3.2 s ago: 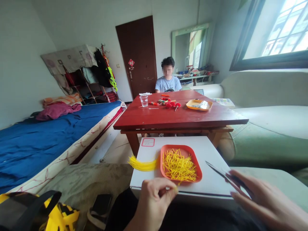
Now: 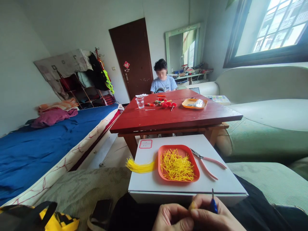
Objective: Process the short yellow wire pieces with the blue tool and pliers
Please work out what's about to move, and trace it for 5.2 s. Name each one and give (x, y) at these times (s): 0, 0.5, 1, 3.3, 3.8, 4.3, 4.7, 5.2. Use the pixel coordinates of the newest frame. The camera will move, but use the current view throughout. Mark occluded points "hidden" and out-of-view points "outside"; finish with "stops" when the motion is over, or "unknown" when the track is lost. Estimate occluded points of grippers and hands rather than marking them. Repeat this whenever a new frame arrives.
short yellow wire piece: hidden hidden (197, 228) (179, 201) (178, 194) (173, 187) (178, 196) (176, 196)

